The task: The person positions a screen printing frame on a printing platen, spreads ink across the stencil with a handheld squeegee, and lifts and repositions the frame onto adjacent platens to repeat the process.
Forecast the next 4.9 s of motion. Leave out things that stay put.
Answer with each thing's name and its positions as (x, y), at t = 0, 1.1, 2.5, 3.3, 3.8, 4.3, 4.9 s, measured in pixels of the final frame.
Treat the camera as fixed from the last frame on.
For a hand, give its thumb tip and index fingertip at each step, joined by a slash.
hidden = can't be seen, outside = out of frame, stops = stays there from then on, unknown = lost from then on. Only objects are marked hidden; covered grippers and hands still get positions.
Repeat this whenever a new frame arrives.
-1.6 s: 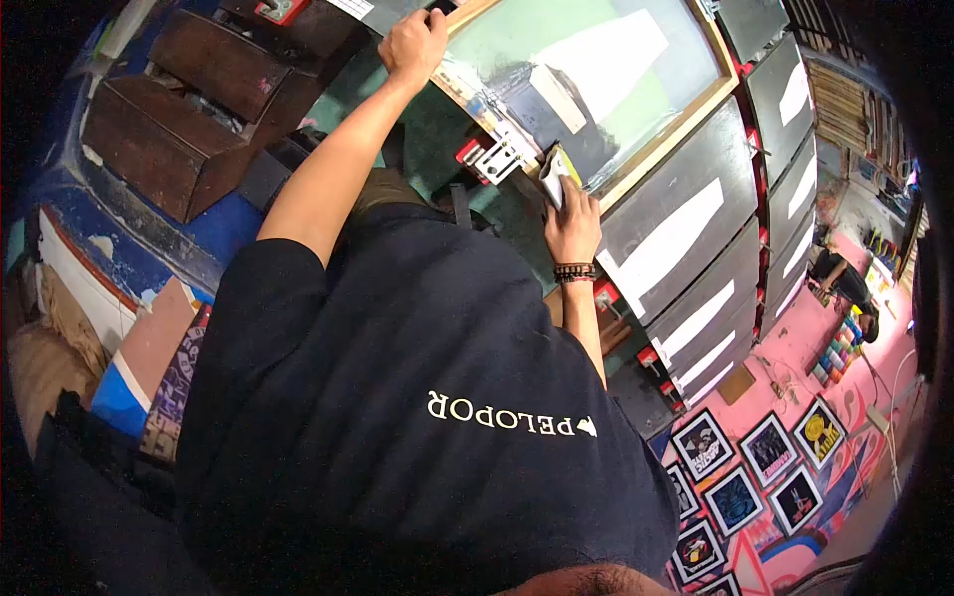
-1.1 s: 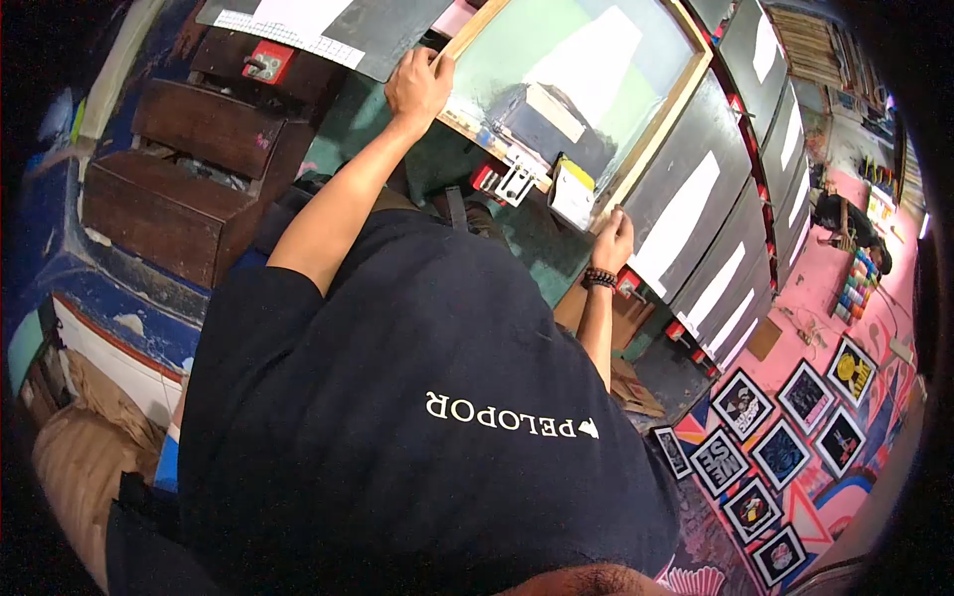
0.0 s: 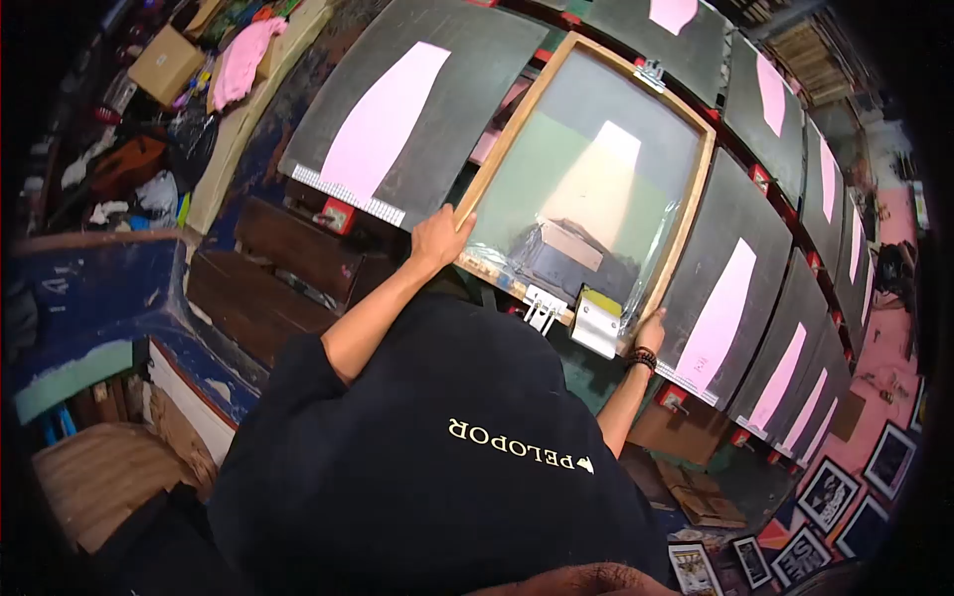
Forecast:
wooden screen printing frame: (592, 186) (432, 87) (407, 89) (399, 119) (396, 120) (403, 118) (414, 112)
metal squeegee with yellow blade: (598, 322) (459, 214) (415, 204) (409, 211) (405, 210) stops
left hand: (475, 216)/(451, 220) (324, 145)/(315, 155) (307, 130)/(302, 138) (308, 135)/(304, 141) (306, 134)/(302, 140) (308, 136)/(302, 142) (300, 129)/(298, 142)
right hand: (663, 304)/(645, 322) (550, 194)/(539, 210) (499, 187)/(501, 200) (483, 192)/(490, 208) (479, 193)/(483, 208) (473, 193)/(476, 206) (471, 194)/(471, 205)

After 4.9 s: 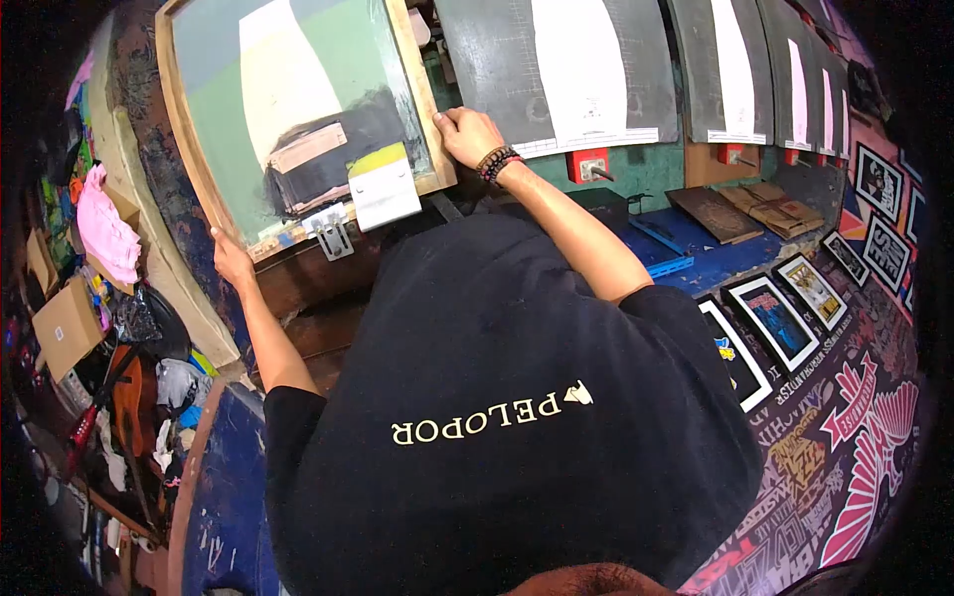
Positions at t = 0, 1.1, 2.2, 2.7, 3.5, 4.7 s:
wooden screen printing frame: (295, 97) (310, 103) (296, 91) (292, 108) (277, 124) (284, 115)
metal squeegee with yellow blade: (383, 186) (384, 186) (358, 199) (347, 190) (293, 194) (294, 193)
right hand: (437, 114)/(442, 122) (431, 115)/(439, 120) (387, 222)/(357, 195) (371, 180)/(348, 179) (311, 177)/(297, 198) (294, 172)/(285, 194)

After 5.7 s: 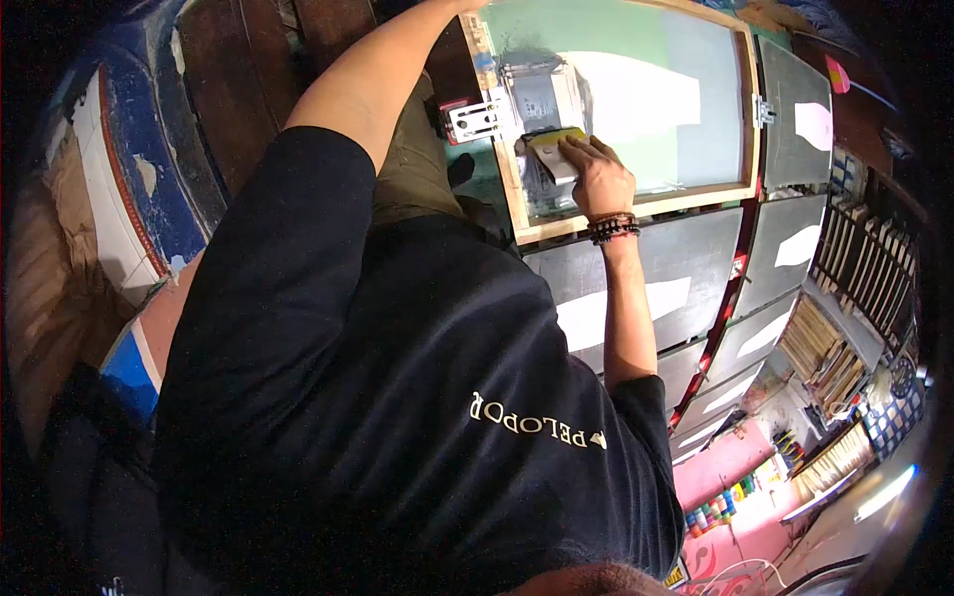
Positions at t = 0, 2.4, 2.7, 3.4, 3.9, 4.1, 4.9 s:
metal squeegee with yellow blade: (558, 153) hidden (529, 173) (539, 190) stops

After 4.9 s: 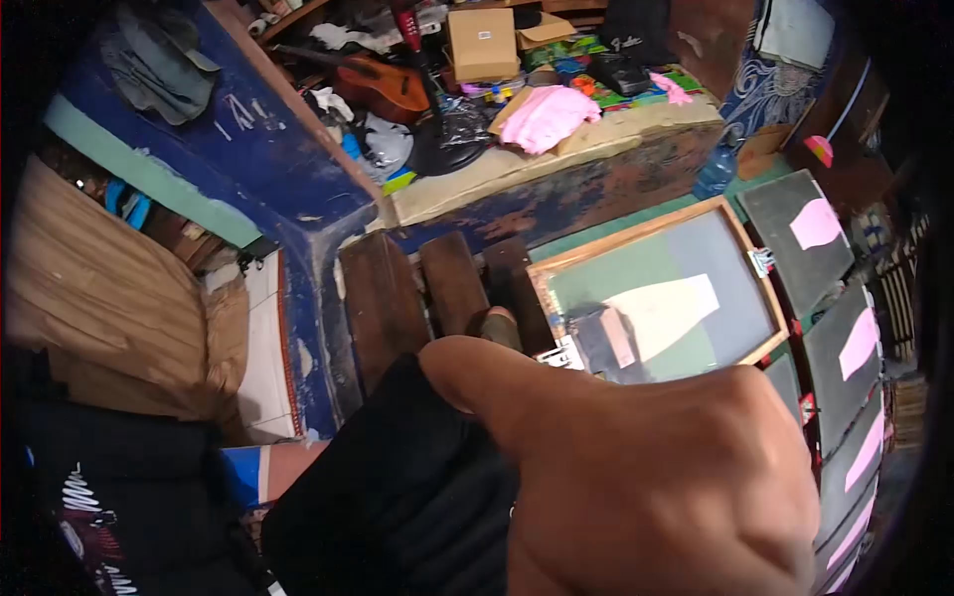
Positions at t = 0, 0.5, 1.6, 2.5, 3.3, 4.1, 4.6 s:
wooden screen printing frame: (659, 305) (659, 305) (685, 320) (670, 326) (487, 269) (493, 213) (527, 76)
metal squeegee with yellow blade: (591, 391) (591, 391) (587, 400) (580, 426) (477, 395) (496, 343) (558, 216)
left hand: outside/(734, 568) outside (561, 266)/(545, 258) (536, 274)/(510, 287) (357, 328)/(352, 347) (374, 269)/(369, 298) (434, 158)/(431, 181)
right hand: (689, 415)/(688, 419) (691, 411)/(706, 418) (651, 411)/(656, 422) (679, 425)/(663, 425) (585, 307)/(579, 326) (580, 236)/(576, 257) (619, 157)/(615, 178)

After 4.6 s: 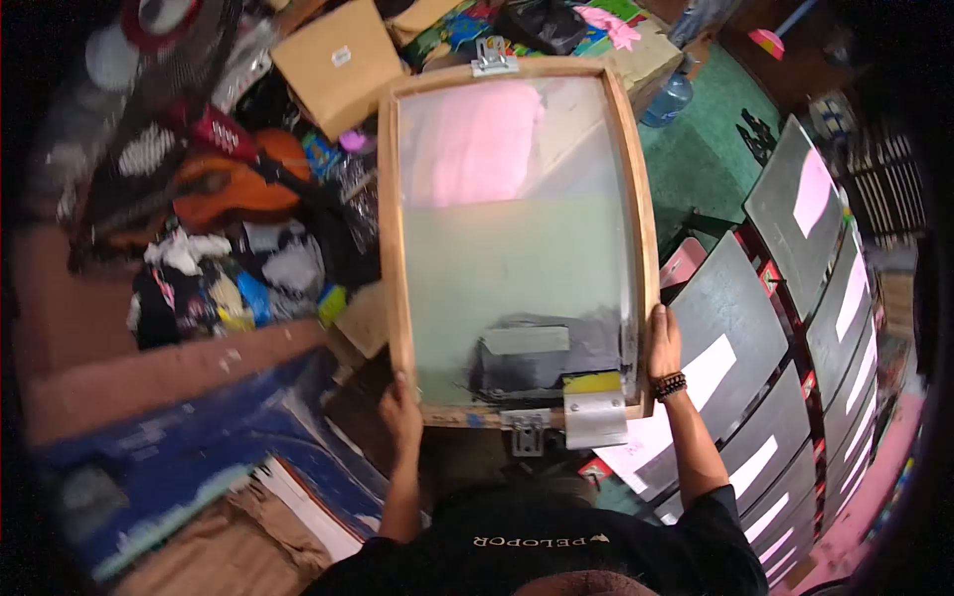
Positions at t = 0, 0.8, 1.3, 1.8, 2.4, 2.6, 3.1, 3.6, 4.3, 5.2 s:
wooden screen printing frame: (514, 246) (648, 162) (736, 156) (771, 87) (809, 97) (823, 129) (835, 181) (847, 208) (840, 251) (829, 252)
metal squeegee with yellow blade: (595, 410) (637, 422) (717, 356) (762, 186) (777, 124) (781, 135) (791, 138) (810, 132) (823, 150) (820, 158)
left hand: (400, 374)/(408, 384) (410, 194)/(403, 231) (560, 84)/(527, 119) (681, 35)/(659, 51) (754, 30)/(734, 33) (780, 58)/(760, 56) (829, 118)/(815, 109) (859, 172)/(848, 168) (866, 237)/(857, 229) (863, 256)/(854, 254)
right hand: (661, 306)/(651, 319) (763, 342)/(734, 342) (809, 327)/(781, 325) (821, 204)/(806, 216) (827, 188)/(814, 202) (825, 209)/(812, 222) (803, 223)/(790, 227) (805, 189)/(791, 195) (799, 175)/(779, 172) (787, 169)/(768, 165)

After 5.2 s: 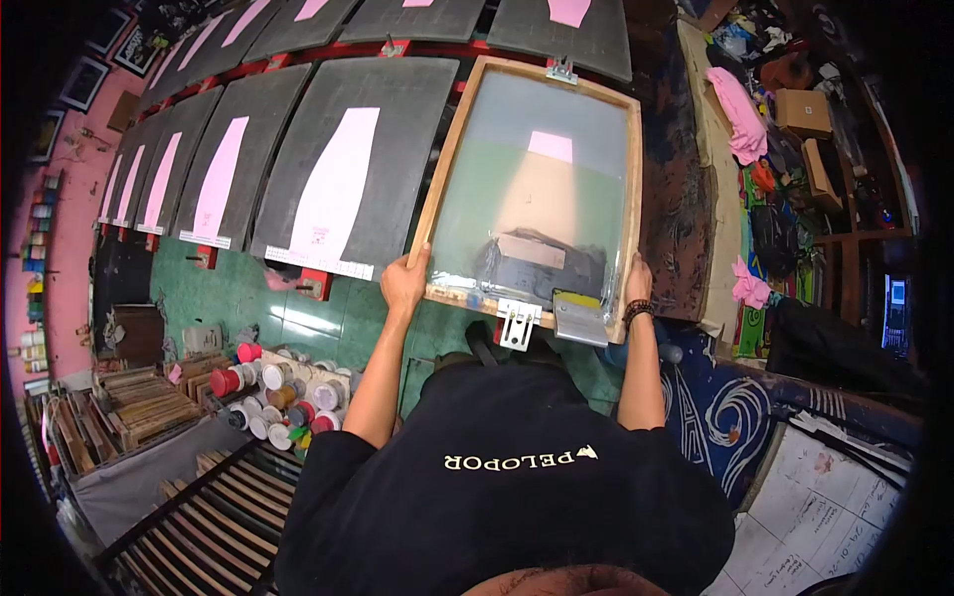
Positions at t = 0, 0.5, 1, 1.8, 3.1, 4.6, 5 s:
wooden screen printing frame: (540, 197) (532, 218) (531, 226) (532, 224) (529, 224) (544, 221) (546, 222)
metal squeegee with yellow blade: (580, 317) (576, 319) (578, 318) (578, 317) (570, 316) (519, 277) (491, 268)
right hand: (639, 251)/(632, 260) (633, 257)/(630, 263) (634, 257)/(630, 264) (634, 258)/(629, 266) (587, 329)/(575, 310) (550, 277)/(524, 279) (499, 252)/(488, 254)

